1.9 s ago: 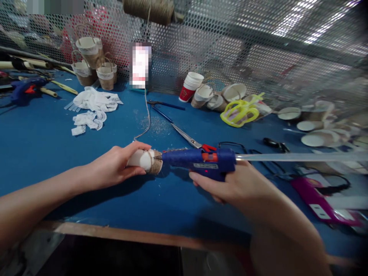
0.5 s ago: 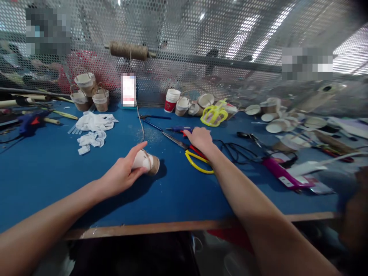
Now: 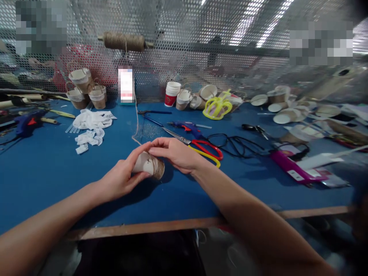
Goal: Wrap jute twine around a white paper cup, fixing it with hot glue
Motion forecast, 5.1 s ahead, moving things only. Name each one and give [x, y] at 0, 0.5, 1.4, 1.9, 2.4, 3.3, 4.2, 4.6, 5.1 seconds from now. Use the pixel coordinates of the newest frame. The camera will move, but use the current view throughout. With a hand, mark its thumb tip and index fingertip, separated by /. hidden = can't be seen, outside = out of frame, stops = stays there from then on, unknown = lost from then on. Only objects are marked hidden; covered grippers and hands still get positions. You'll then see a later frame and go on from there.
white paper cup wrapped with twine: [149, 165] [151, 170] [149, 168] [149, 167] [148, 165] [142, 162] [140, 157] [145, 165] [146, 170]
strand of jute twine: [137, 129] [139, 135] [147, 130] [146, 132] [144, 131] [135, 129] stops
left hand: [148, 172]/[149, 142] [150, 175]/[151, 146] [149, 171]/[148, 143] [150, 172]/[150, 143] [148, 167]/[147, 140] [147, 161]/[146, 143] [147, 162]/[145, 142] [149, 169]/[154, 151] [149, 172]/[152, 162]
right hand: [147, 150]/[147, 151] [150, 153]/[153, 153] [154, 148]/[152, 146] [153, 153]/[150, 150] [153, 142]/[146, 155] [146, 182]/[139, 151] [145, 168]/[143, 144] [155, 137]/[145, 140] [175, 118]/[174, 124]

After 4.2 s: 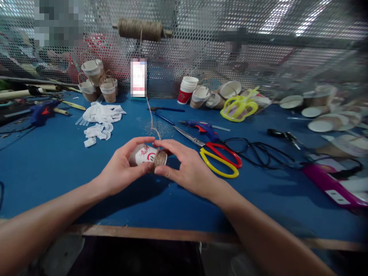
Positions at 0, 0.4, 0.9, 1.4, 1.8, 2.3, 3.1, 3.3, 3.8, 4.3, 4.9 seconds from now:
white paper cup wrapped with twine: [149, 157] [154, 166] [154, 171] [153, 167] [152, 166] [153, 164] [150, 160] stops
blue hot glue gun: [204, 129] [204, 129] [204, 129] [204, 127] [210, 118] [208, 122] [199, 146] [199, 149] [199, 157] stops
left hand: [156, 164]/[155, 141] [157, 171]/[165, 152] [158, 174]/[161, 163] [156, 172]/[159, 162] [155, 171]/[158, 160] [158, 167]/[160, 159] [152, 162]/[154, 153] stops
right hand: [153, 170]/[153, 143] [167, 137]/[155, 139] [191, 116]/[188, 123] [201, 127]/[204, 125] [207, 125]/[208, 129] [194, 139]/[191, 145] [186, 160]/[192, 163] [188, 161]/[195, 168] [206, 162]/[188, 171] [210, 159]/[189, 166] [208, 163]/[186, 170]

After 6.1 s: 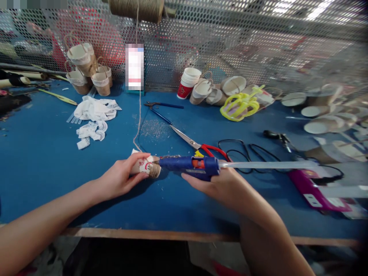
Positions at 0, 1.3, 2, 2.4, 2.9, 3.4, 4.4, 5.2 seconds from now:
white paper cup wrapped with twine: [146, 166] [146, 165] [146, 166] [147, 166] [146, 165] [145, 165] [149, 177] [151, 181]
blue hot glue gun: [194, 166] [194, 170] [194, 172] [192, 160] [195, 143] [202, 124] [202, 133] [202, 133]
strand of jute twine: [140, 124] [140, 124] [140, 124] [140, 124] [140, 124] [140, 124] [146, 126] [151, 127]
left hand: [145, 173]/[150, 156] [145, 172]/[149, 156] [145, 173]/[149, 156] [145, 173]/[150, 157] [145, 172]/[149, 156] [145, 172]/[149, 155] [148, 185]/[154, 160] [150, 189]/[155, 161]
right hand: [195, 170]/[183, 175] [197, 173]/[185, 179] [195, 174]/[185, 182] [185, 166]/[184, 171] [185, 151]/[189, 154] [197, 125]/[199, 134] [154, 149]/[155, 153] [159, 150]/[162, 156]

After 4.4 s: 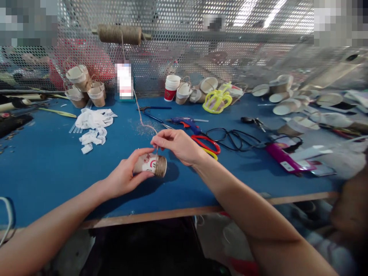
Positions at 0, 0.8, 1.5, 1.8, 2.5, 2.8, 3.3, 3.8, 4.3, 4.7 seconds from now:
white paper cup wrapped with twine: [151, 165] [152, 167] [152, 169] [152, 168] [152, 169] [152, 169] [151, 165] [145, 155] [150, 138] [147, 137]
strand of jute twine: [142, 123] [147, 124] [146, 125] [146, 126] [144, 129] [144, 129] [143, 129] [137, 116] stops
left hand: [151, 172]/[153, 150] [152, 174]/[154, 151] [152, 175]/[154, 151] [153, 175]/[156, 153] [151, 175]/[158, 155] [152, 176]/[158, 156] [151, 170]/[154, 152] [146, 156]/[144, 140] [131, 140]/[134, 143] [129, 142]/[130, 149]
right hand: [151, 140]/[152, 144] [155, 141]/[158, 146] [155, 142]/[158, 148] [153, 144]/[156, 149] [150, 148]/[155, 154] [149, 151]/[153, 156] [151, 145]/[152, 149] [152, 146]/[153, 147] [160, 131]/[156, 135] [158, 132]/[157, 134]

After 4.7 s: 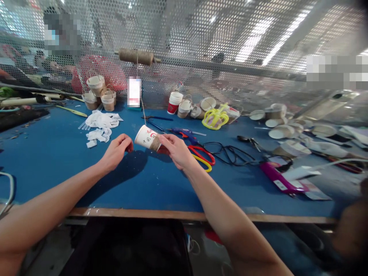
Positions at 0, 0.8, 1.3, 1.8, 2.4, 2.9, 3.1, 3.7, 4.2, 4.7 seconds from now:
white paper cup wrapped with twine: [148, 139] [147, 140] [145, 141] [143, 145] [140, 149] [141, 158] [140, 159] [142, 161] [141, 155] [140, 153]
blue hot glue gun: [186, 134] [186, 134] [186, 134] [186, 134] [186, 134] [186, 134] [186, 134] [188, 136] [179, 127] [179, 146]
strand of jute twine: [144, 117] [144, 117] [144, 117] [144, 117] [144, 117] [131, 127] stops
left hand: [131, 141]/[131, 147] [131, 140]/[131, 147] [131, 137]/[130, 141] [130, 137]/[130, 140] [141, 147]/[140, 146] [145, 151]/[144, 155] [145, 151]/[143, 156] [144, 155]/[146, 159] [143, 149]/[146, 153] [141, 149]/[142, 156]
right hand: [159, 135]/[157, 137] [155, 142]/[158, 137] [152, 147]/[156, 138] [150, 151]/[153, 141] [148, 154]/[147, 143] [146, 144]/[137, 149] [144, 147]/[136, 153] [187, 135]/[188, 134] [177, 140]/[178, 138] [167, 155]/[173, 159]

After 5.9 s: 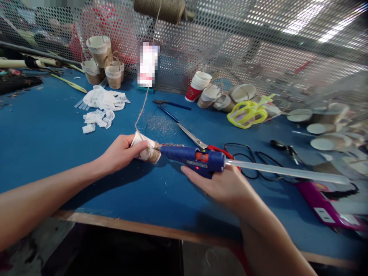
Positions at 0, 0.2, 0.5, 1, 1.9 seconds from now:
right hand: [182, 165]/[185, 169] [183, 167]/[185, 171] [182, 167]/[186, 172] [181, 172]/[188, 178] [182, 166]/[184, 171]

